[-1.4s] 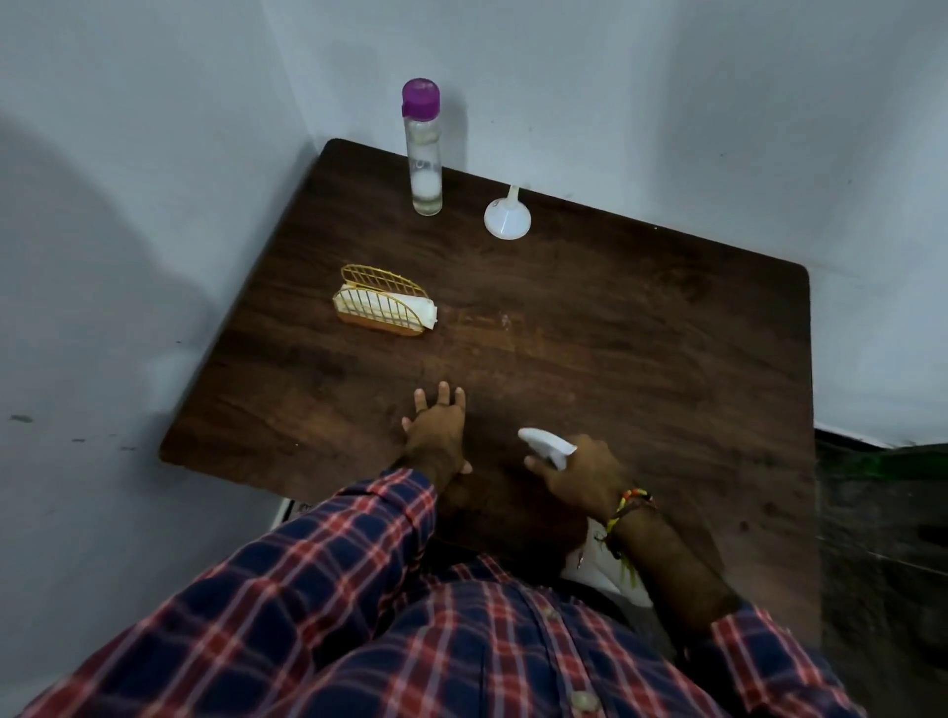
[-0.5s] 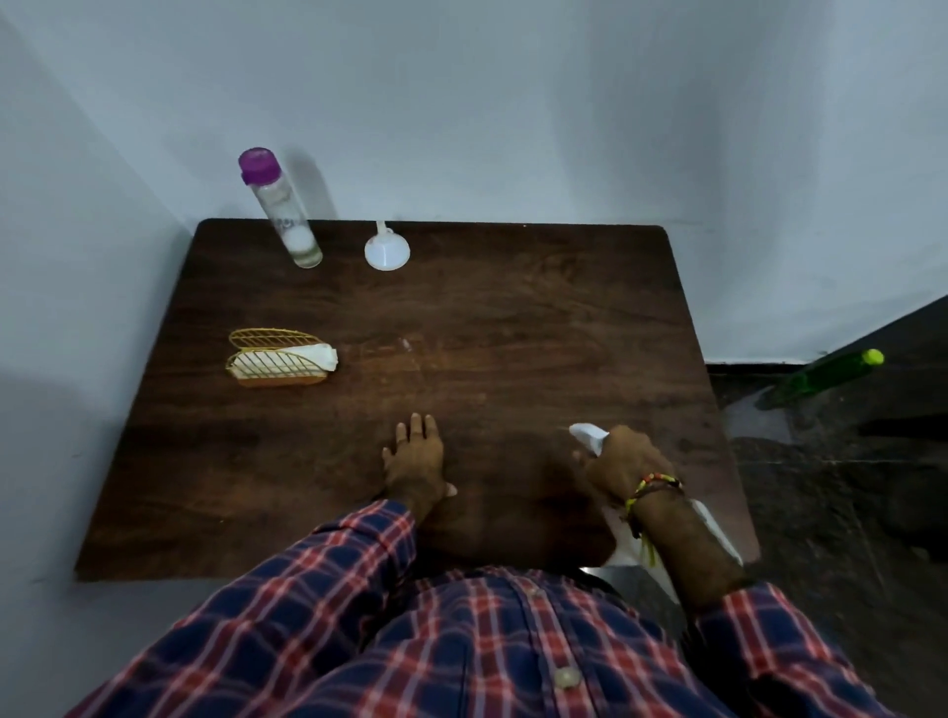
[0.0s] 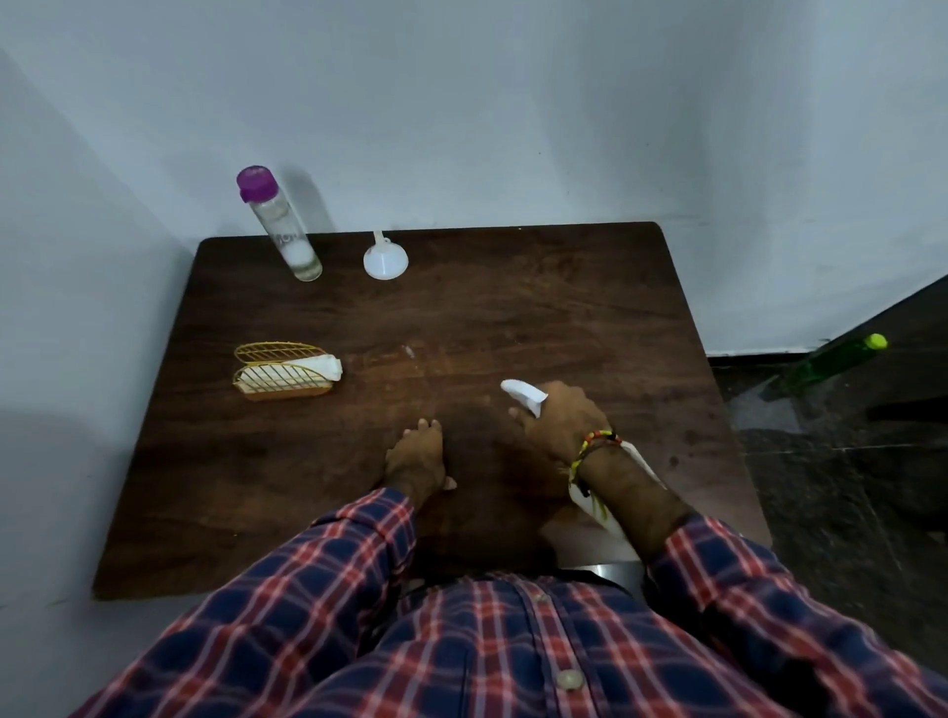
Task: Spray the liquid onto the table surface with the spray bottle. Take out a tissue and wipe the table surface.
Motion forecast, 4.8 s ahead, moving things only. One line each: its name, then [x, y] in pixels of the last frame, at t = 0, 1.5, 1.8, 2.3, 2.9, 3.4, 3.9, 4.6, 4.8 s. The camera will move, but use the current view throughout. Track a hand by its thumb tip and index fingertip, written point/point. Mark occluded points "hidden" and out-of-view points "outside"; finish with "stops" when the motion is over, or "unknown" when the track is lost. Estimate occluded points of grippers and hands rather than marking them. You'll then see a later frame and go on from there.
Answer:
white plastic spray bottle: [584, 466] [655, 397] [628, 313] [564, 231] [558, 220] stops
left hand: [448, 487]/[431, 420] [558, 440]/[551, 351] [545, 441]/[551, 349] [545, 436]/[547, 350] [547, 434]/[549, 348] [544, 437]/[548, 349] [545, 433]/[536, 364] [329, 482]/[239, 434] [330, 480]/[240, 437]
right hand: [503, 405]/[515, 392] [637, 345]/[663, 342] [615, 277]/[631, 268] [551, 206]/[549, 203] [566, 199]/[558, 189] [592, 238]/[601, 215] [584, 373]/[577, 356] [357, 372]/[362, 375] [323, 362]/[335, 371]

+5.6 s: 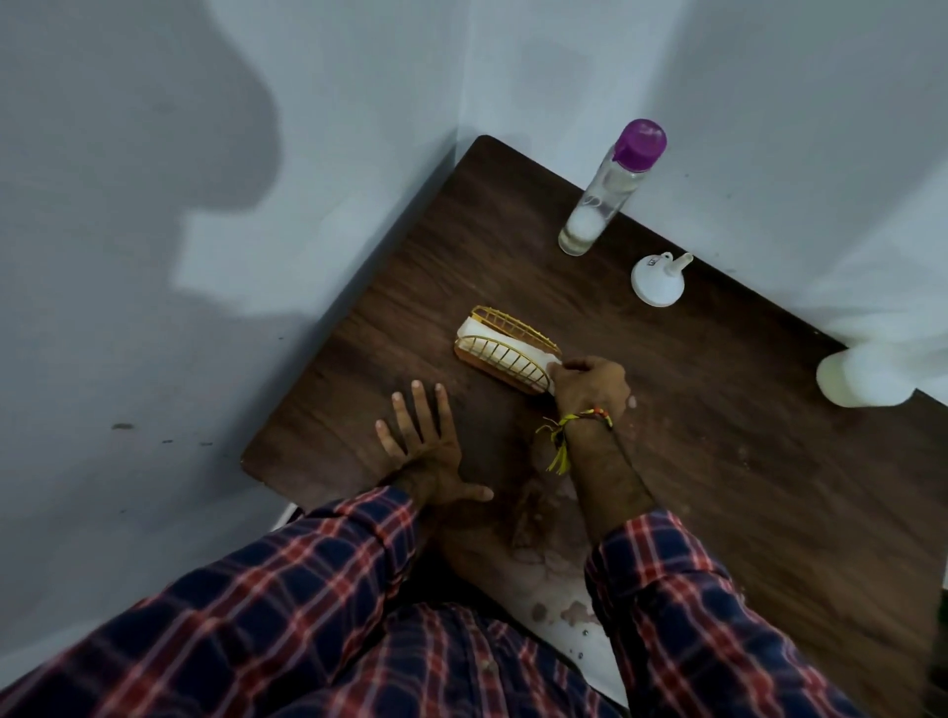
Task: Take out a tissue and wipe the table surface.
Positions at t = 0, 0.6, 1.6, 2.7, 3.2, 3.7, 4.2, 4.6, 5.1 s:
folded white tissue: hidden [515, 349] [595, 330] [870, 604] [821, 602] [719, 553] [641, 405] [653, 422] [640, 435]
left hand: [497, 495]/[434, 390] [498, 499]/[435, 392] [499, 502]/[436, 389] [819, 593]/[829, 567] [780, 637]/[780, 605] [562, 499]/[544, 450] [555, 514]/[518, 426] [558, 516]/[520, 426] [551, 495]/[520, 427]
right hand: [551, 358]/[561, 361] [559, 357]/[558, 355] [640, 306]/[639, 284] outside/[923, 571] [837, 600]/[826, 567] [735, 534]/[724, 541] [634, 411]/[629, 393] [645, 449]/[646, 413] [619, 459]/[628, 426]

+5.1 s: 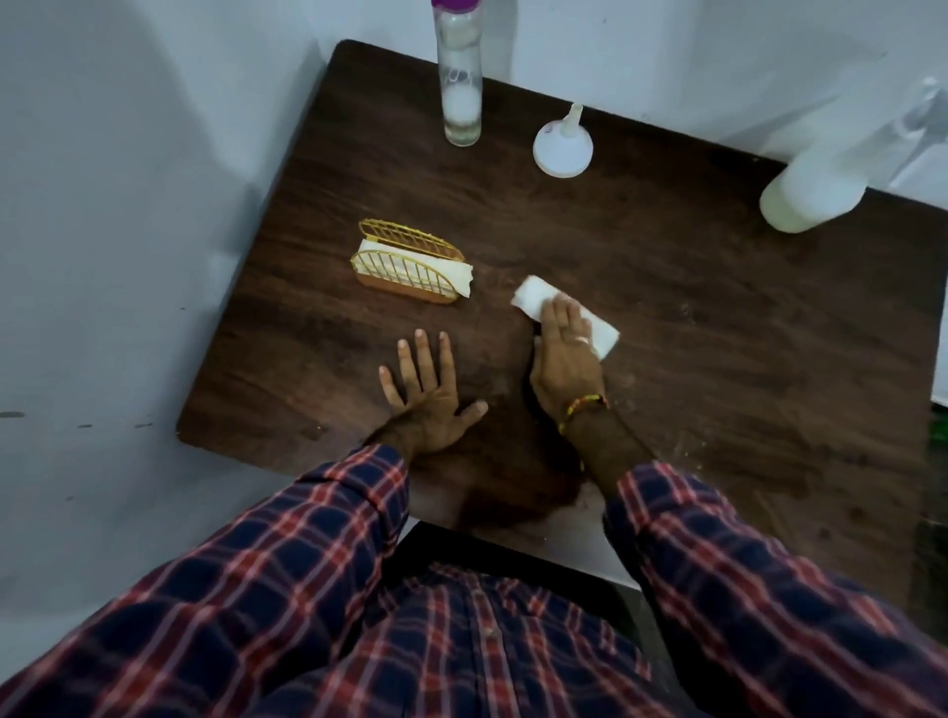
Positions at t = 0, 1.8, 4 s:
folded white tissue: [566, 315] [584, 413] [629, 427]
left hand: [485, 397]/[442, 338] [467, 410]/[450, 375] [536, 439]/[487, 337]
right hand: [547, 345]/[555, 311] [547, 441]/[567, 409] [596, 456]/[605, 418]

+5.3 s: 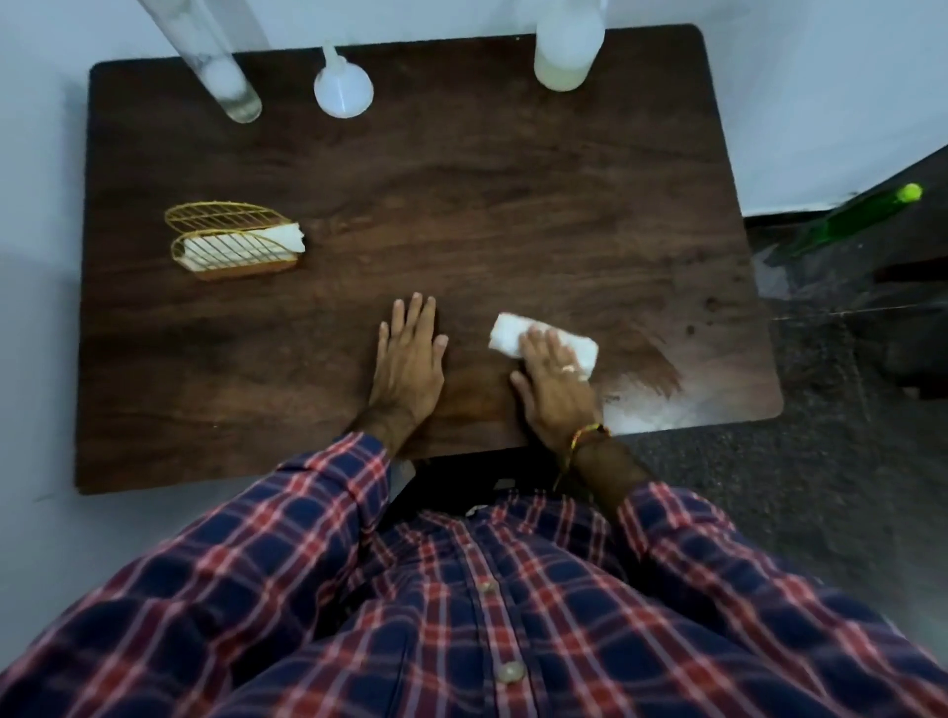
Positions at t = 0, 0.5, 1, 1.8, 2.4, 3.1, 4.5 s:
folded white tissue: [544, 343] [551, 258] [518, 174] [593, 199] [566, 271] [629, 367] [628, 291]
left hand: [437, 334]/[426, 298] [455, 289]/[415, 236] [467, 303]/[421, 236] [466, 304]/[420, 236] [478, 305]/[459, 245] [478, 368]/[472, 322] [543, 333]/[549, 290]
right hand: [516, 376]/[526, 347] [518, 282]/[534, 255] [489, 206]/[500, 173] [558, 233]/[574, 204] [534, 315]/[542, 279] [590, 397]/[605, 365] [587, 317]/[605, 281]

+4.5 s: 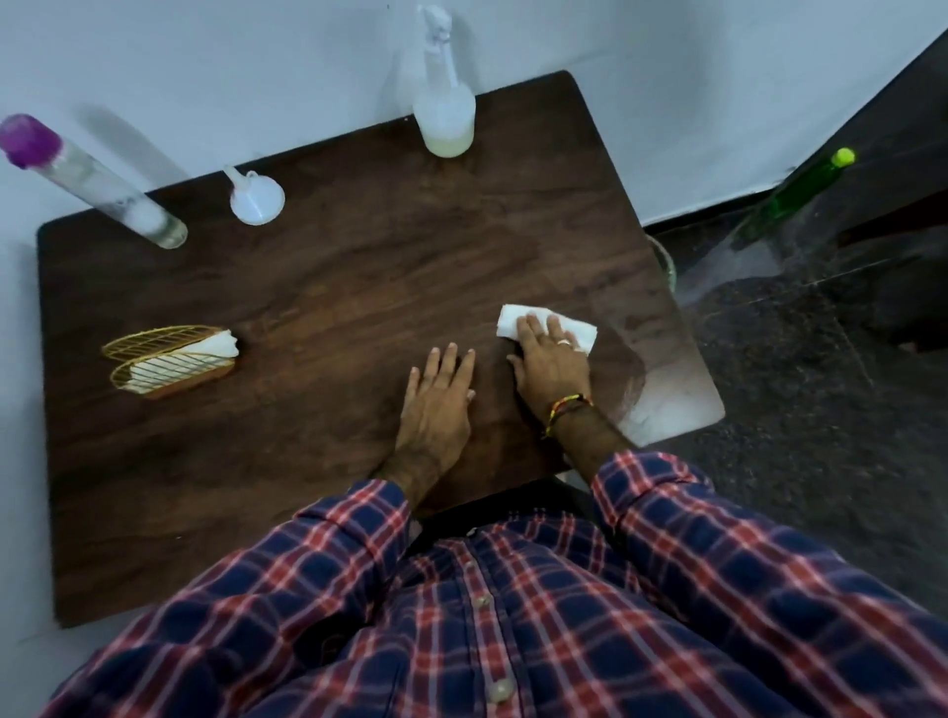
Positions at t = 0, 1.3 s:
folded white tissue: [547, 327] [503, 364]
left hand: [466, 387]/[466, 344] [437, 385]/[432, 330]
right hand: [512, 360]/[524, 322] [503, 349]/[513, 347]

